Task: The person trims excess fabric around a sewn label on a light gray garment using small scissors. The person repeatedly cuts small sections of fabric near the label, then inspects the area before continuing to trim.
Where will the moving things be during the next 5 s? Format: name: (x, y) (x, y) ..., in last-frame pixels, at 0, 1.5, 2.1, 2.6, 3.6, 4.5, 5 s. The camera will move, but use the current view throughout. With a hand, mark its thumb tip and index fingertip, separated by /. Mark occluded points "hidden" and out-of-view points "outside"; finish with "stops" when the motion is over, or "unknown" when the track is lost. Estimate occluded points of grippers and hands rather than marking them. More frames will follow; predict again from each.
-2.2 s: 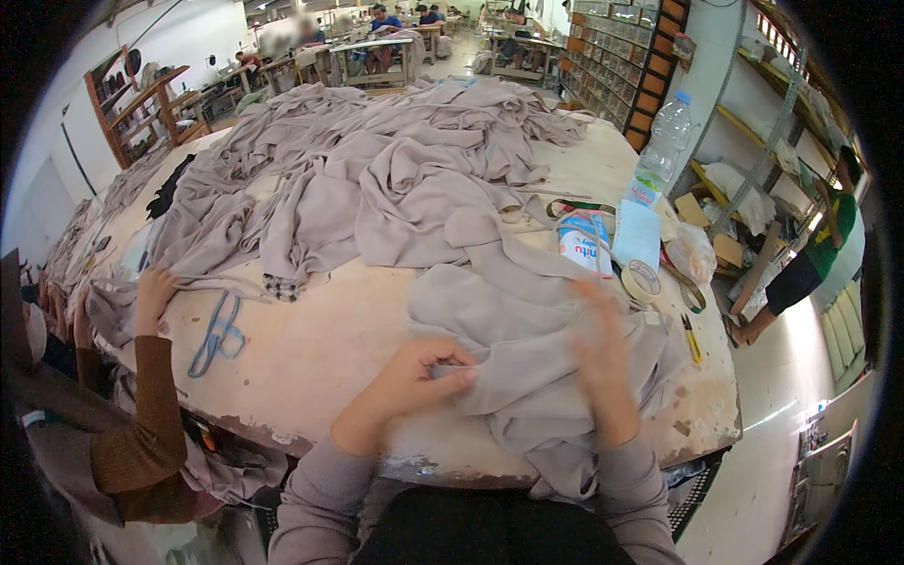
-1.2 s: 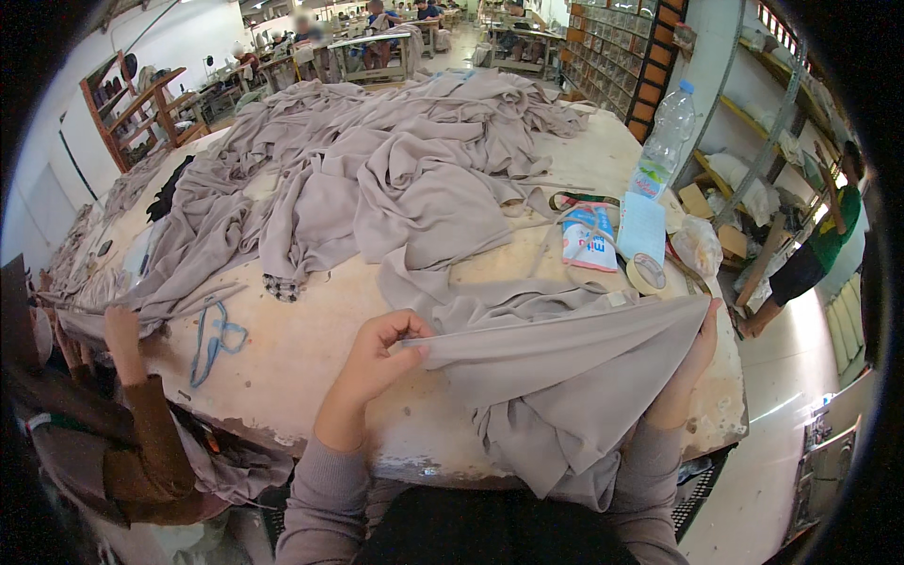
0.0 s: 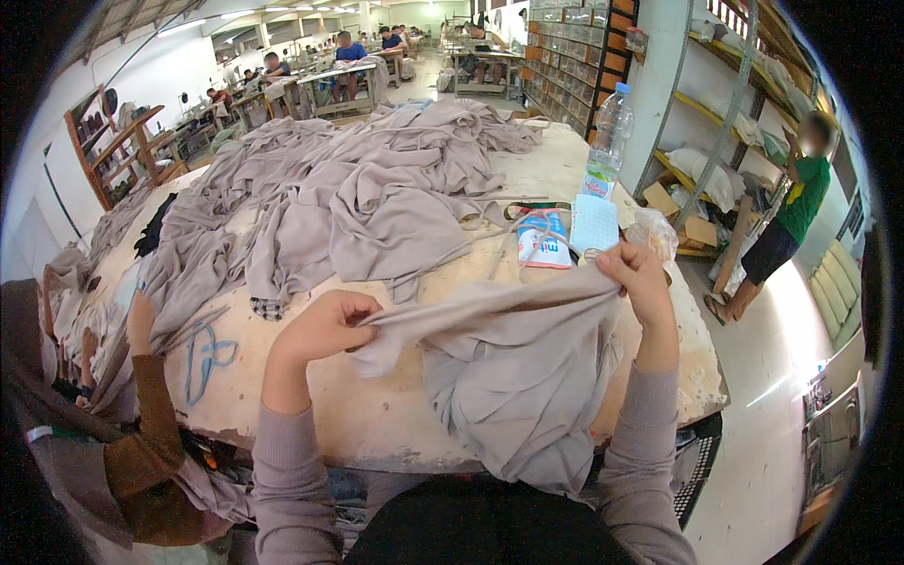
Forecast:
light gray garment: (520, 367) (520, 362) (517, 351) (517, 353) (513, 347) (507, 372) (499, 371)
left hand: (376, 336)/(382, 331) (440, 357)/(435, 344) (429, 343)/(428, 339) (470, 386)/(468, 380) (467, 385)/(470, 388) (410, 360)/(449, 300) (311, 446)/(456, 361)
right hand: (598, 257)/(600, 268) (489, 356)/(490, 368) (480, 375)/(488, 381) (490, 364)/(487, 360) (480, 378)/(476, 346) (567, 296)/(577, 274) (571, 295)/(579, 272)

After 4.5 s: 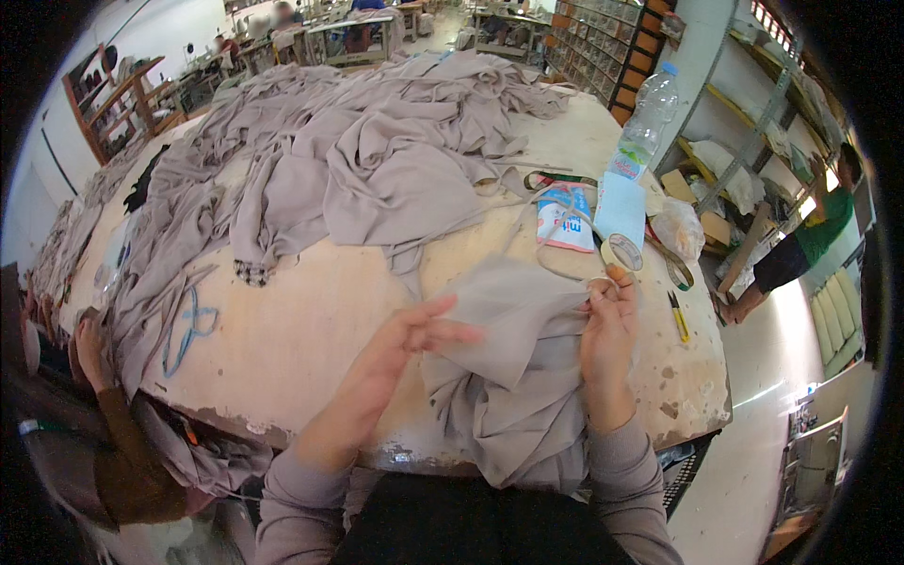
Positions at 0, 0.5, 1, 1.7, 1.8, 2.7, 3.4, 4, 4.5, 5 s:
light gray garment: (516, 367) (506, 365) (516, 362) (510, 328) (525, 368) (519, 380) (490, 360) (491, 327) (487, 328) (494, 317)
left hand: (412, 386)/(463, 292) (279, 526)/(490, 451) (290, 309)/(397, 243) (253, 456)/(459, 328) (296, 336)/(415, 256) (434, 377)/(414, 351) (308, 381)/(302, 358) (324, 275)/(318, 251) (442, 428)/(442, 406) (237, 352)/(240, 333)
right hand: (594, 291)/(607, 266) (598, 290)/(609, 264) (597, 288)/(610, 262) (597, 286)/(608, 260) (597, 286)/(609, 260) (511, 283)/(490, 254) (674, 372)/(683, 349) (643, 296)/(646, 277) (625, 365)/(630, 346) (636, 391)/(630, 379)

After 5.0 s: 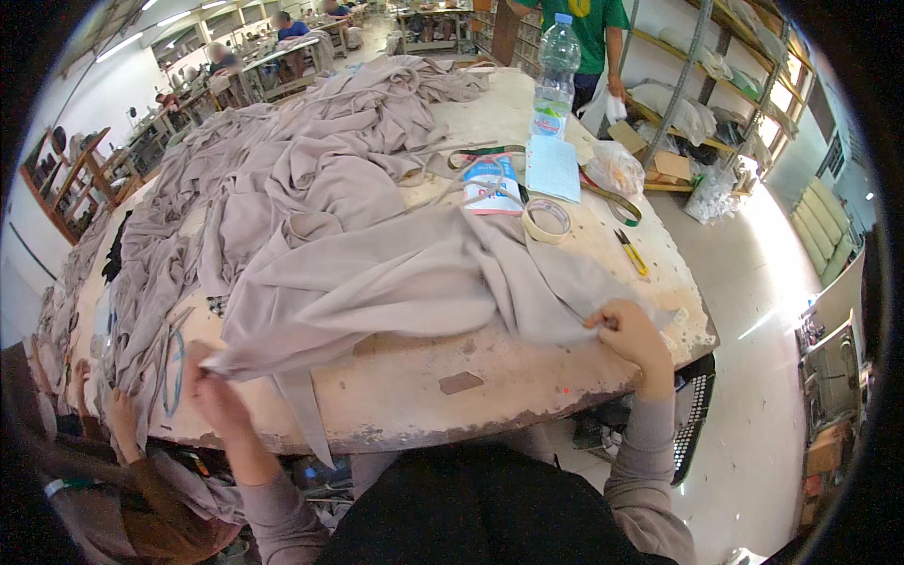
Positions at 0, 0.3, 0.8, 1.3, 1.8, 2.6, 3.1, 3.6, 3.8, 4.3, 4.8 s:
light gray garment: (424, 290) (412, 322) (418, 320) (435, 329) (423, 319) (434, 333) (396, 324) stops
masking tape roll: (547, 220) (547, 220) (547, 220) (547, 220) (547, 220) (546, 222) (437, 326) (446, 350) (446, 354) (448, 355) (438, 334)
left hand: (212, 366)/(212, 349) (254, 373)/(256, 366) (301, 362)/(285, 341) (387, 317)/(384, 286) (403, 319)/(390, 283) (437, 298)/(436, 272) (426, 313)/(429, 313) (427, 356)/(453, 361) (432, 362)/(457, 369) (429, 366)/(460, 369) (429, 369)/(447, 354)
right hand: (601, 334)/(593, 324) (586, 313)/(580, 300) (480, 415)/(465, 403) (550, 298)/(542, 280) (523, 291)/(511, 266) (555, 243)/(553, 233) (451, 314)/(461, 318) (449, 316)/(456, 330) (444, 327)/(457, 338) (448, 320)/(462, 339) (454, 283)/(463, 281)

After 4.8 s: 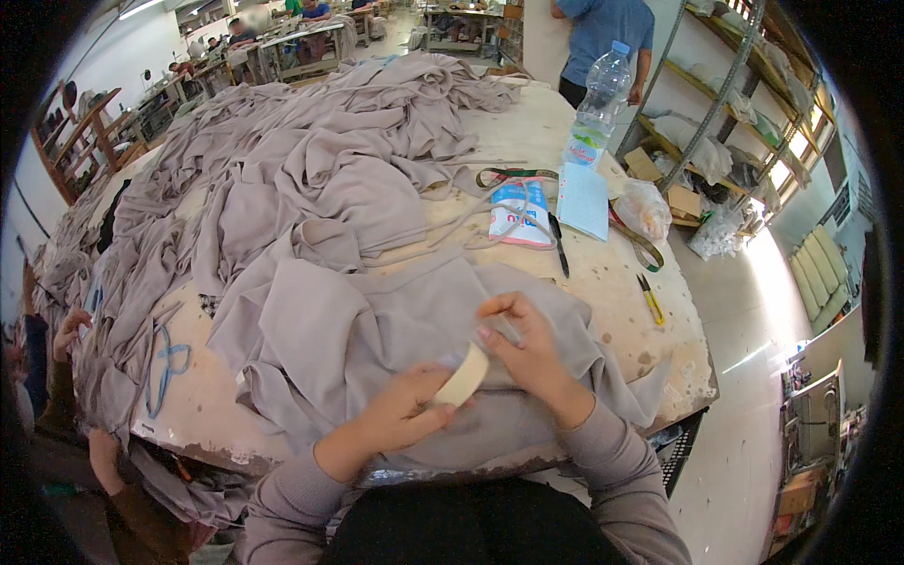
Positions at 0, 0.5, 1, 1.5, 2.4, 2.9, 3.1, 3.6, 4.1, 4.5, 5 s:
masking tape roll: (460, 377) (436, 358) (468, 362) (376, 307) (553, 284) (633, 274) stops
piece of masking tape: hidden hidden hidden (632, 260) (626, 261) (479, 280) (479, 280) (480, 283) (482, 278) (483, 298) (446, 324)
piece of masking tape: hidden hidden hidden hidden hidden (458, 339) (443, 339) (472, 347) (462, 364) (445, 380) (446, 376)
left hand: (448, 414)/(468, 399) (446, 403)/(444, 391) (466, 403)/(459, 398) (380, 323)/(397, 338) (255, 354)/(248, 341) (448, 367)/(444, 355) (442, 360)/(445, 356) (443, 385)/(452, 374) (446, 378)/(446, 364) (422, 385)/(420, 393) (423, 375)/(415, 371)
right hand: (485, 326)/(494, 324) (472, 371)/(466, 336) (484, 349)/(480, 317) (628, 246)/(651, 218) (613, 261)/(631, 239) (492, 349)/(496, 344) (490, 345)/(491, 332) (483, 357)/(486, 350) (480, 364)/(483, 352) (476, 387)/(480, 377) (485, 432)/(481, 403)

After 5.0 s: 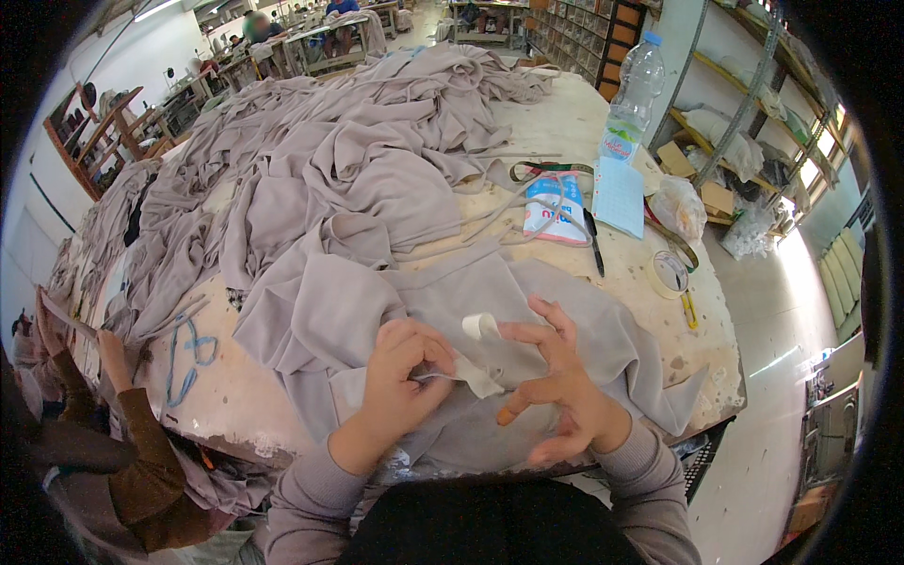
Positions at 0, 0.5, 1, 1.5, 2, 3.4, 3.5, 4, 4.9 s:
light gray garment: (452, 339) (473, 341) (440, 348) stops
black pen: (595, 243) (595, 243) (595, 243) (595, 243) (595, 243) (561, 332) (559, 326) (561, 324) (570, 313)
piece of masking tape: (479, 325) (494, 317) (498, 320) (501, 322) (498, 341) stops
left hand: (452, 375)/(445, 372) (487, 397)/(478, 375) (213, 359)/(197, 326) (506, 413)/(501, 347) (501, 435)/(505, 376) (492, 368)/(498, 332) stops
right hand: (513, 437)/(511, 407) (493, 386)/(498, 367) (633, 260)/(645, 236) (501, 333)/(478, 286) (521, 273)/(538, 240) (505, 338)/(525, 338) (505, 337)/(524, 337) (506, 331)/(527, 331) (512, 324)/(532, 323)

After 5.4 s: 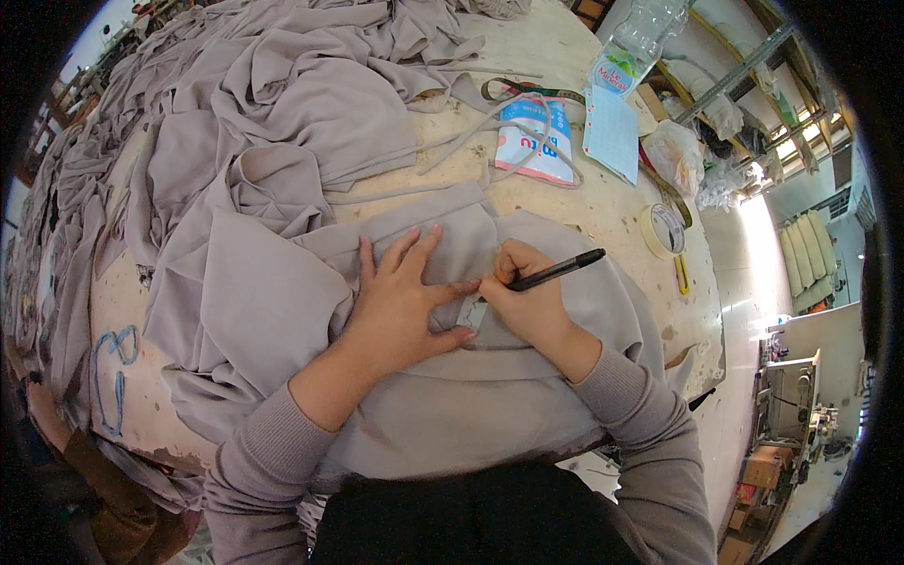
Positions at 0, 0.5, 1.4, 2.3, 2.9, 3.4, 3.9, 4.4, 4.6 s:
light gray garment: (395, 335) (395, 335) (395, 335) (642, 475) (713, 534) stops
black pen: (552, 271) (555, 273) (629, 189) (650, 232) (650, 232) (650, 232) (650, 232) hidden hidden
light gray garment: (290, 113) (290, 113) (290, 113) (290, 113) (252, 157) (367, 296) (494, 375) (505, 254) (501, 292)
right hand: (485, 283)/(512, 281) (488, 279)/(512, 278) (623, 191)/(649, 180) (640, 437)/(654, 385) (705, 401)/(729, 376) (615, 395)/(615, 363) (814, 419)/(824, 355) (708, 321)/(724, 293) (667, 343)/(679, 311)

